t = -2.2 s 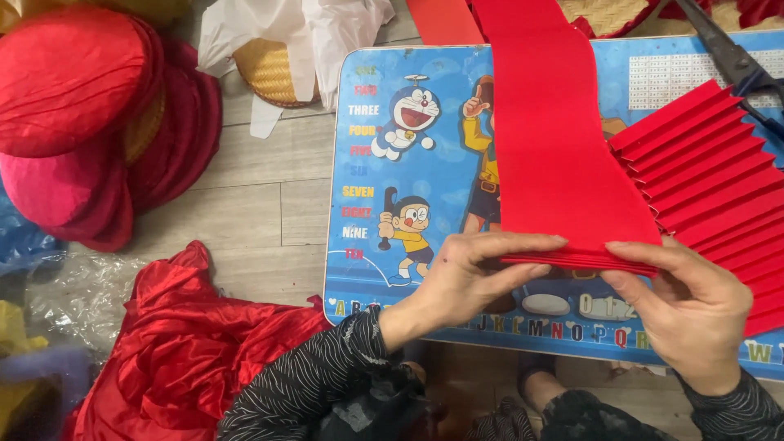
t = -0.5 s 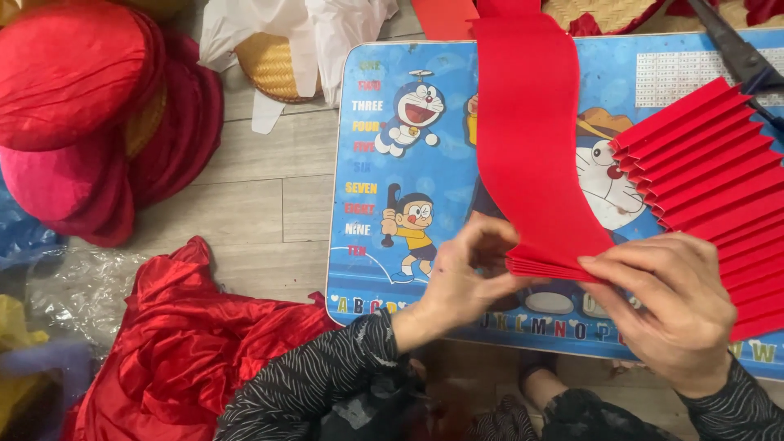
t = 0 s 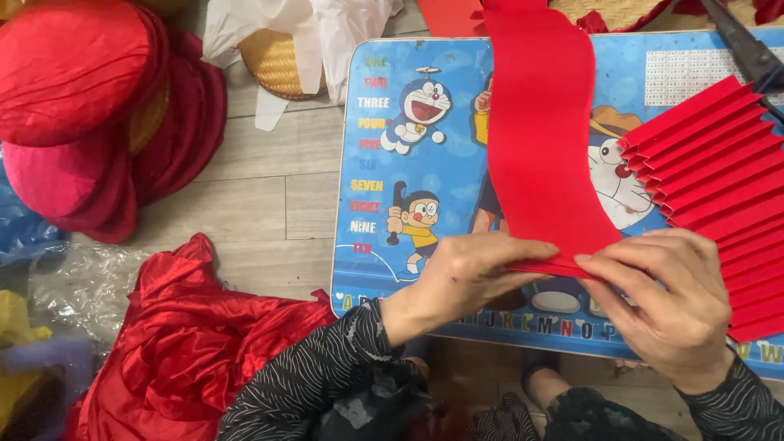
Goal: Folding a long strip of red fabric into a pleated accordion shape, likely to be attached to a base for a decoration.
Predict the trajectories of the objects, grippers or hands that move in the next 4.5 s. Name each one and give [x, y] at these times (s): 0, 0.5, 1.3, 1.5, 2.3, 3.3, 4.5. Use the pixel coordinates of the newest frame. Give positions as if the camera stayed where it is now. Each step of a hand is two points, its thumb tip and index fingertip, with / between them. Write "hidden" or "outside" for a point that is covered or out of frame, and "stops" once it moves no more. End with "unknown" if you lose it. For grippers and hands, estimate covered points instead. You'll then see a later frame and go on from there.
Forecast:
long red fabric strip: [541, 165] [536, 168] [547, 163] [545, 165] [566, 163] [563, 167] [570, 167]
left hand: [538, 277]/[547, 252] [520, 272]/[527, 252] [519, 282]/[529, 250] [518, 278]/[531, 253] [532, 277]/[536, 253] [523, 297]/[535, 266] [516, 292]/[537, 238]
right hand: [588, 279]/[587, 262] [599, 299]/[626, 251] [603, 284]/[611, 259] [601, 288]/[611, 255] [613, 288]/[632, 264] [615, 310]/[624, 268] [616, 299]/[633, 261]

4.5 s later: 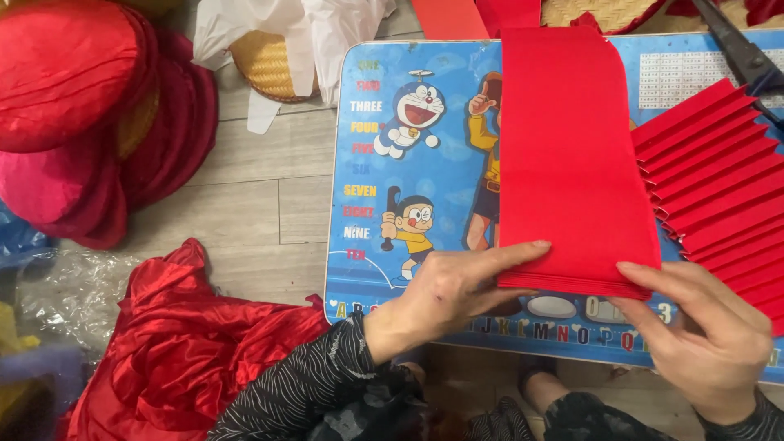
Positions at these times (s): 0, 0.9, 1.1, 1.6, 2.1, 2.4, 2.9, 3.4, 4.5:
long red fabric strip: [570, 172] [569, 169] [573, 169] [584, 163] [552, 155] [548, 156] [545, 153] [547, 164] [554, 150]
left hand: [516, 297]/[537, 243] [525, 292]/[535, 265] [531, 296]/[537, 267] [531, 287]/[539, 245] [521, 275]/[533, 241] [525, 278]/[528, 241] [508, 264]/[516, 237] [506, 263]/[524, 241] [521, 244]/[541, 209]
right hand: [616, 304]/[633, 266] [613, 306]/[613, 276] [622, 306]/[630, 278] [620, 295]/[640, 260] [615, 282]/[622, 251] [601, 285]/[608, 255] [573, 271]/[572, 249] [567, 269]/[563, 252] [604, 265]/[586, 228]

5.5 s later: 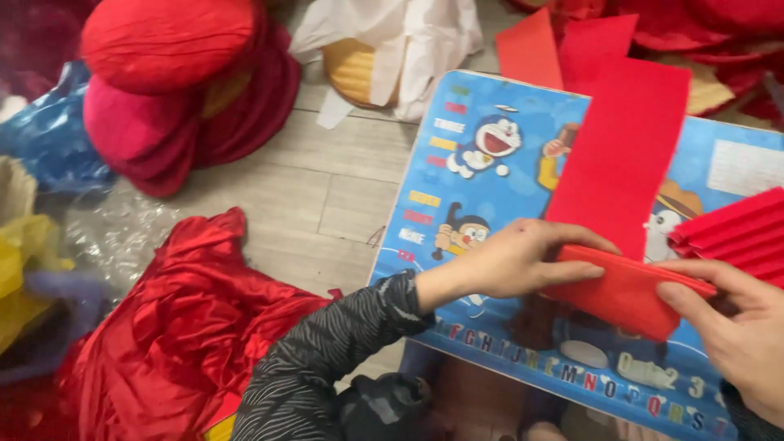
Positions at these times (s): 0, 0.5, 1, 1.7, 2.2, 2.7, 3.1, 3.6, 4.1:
long red fabric strip: [612, 190] [621, 190] [645, 183] [661, 201] [669, 194] [674, 202] [631, 220] [619, 232] [613, 237]
left hand: [593, 275]/[607, 258] [592, 277]/[619, 254] [600, 279]/[624, 256] [594, 288]/[640, 284] [600, 315]/[639, 290] [610, 320]/[637, 294] [585, 316]/[589, 310] [562, 320]/[578, 306] [557, 318]/[569, 308]
right hand: [668, 293]/[667, 271] [666, 301]/[663, 268] [659, 300]/[663, 267] [670, 313]/[661, 286] [666, 307]/[661, 289] [662, 320]/[664, 310] [611, 337]/[616, 326] [610, 348]/[607, 326] [611, 354]/[609, 338]

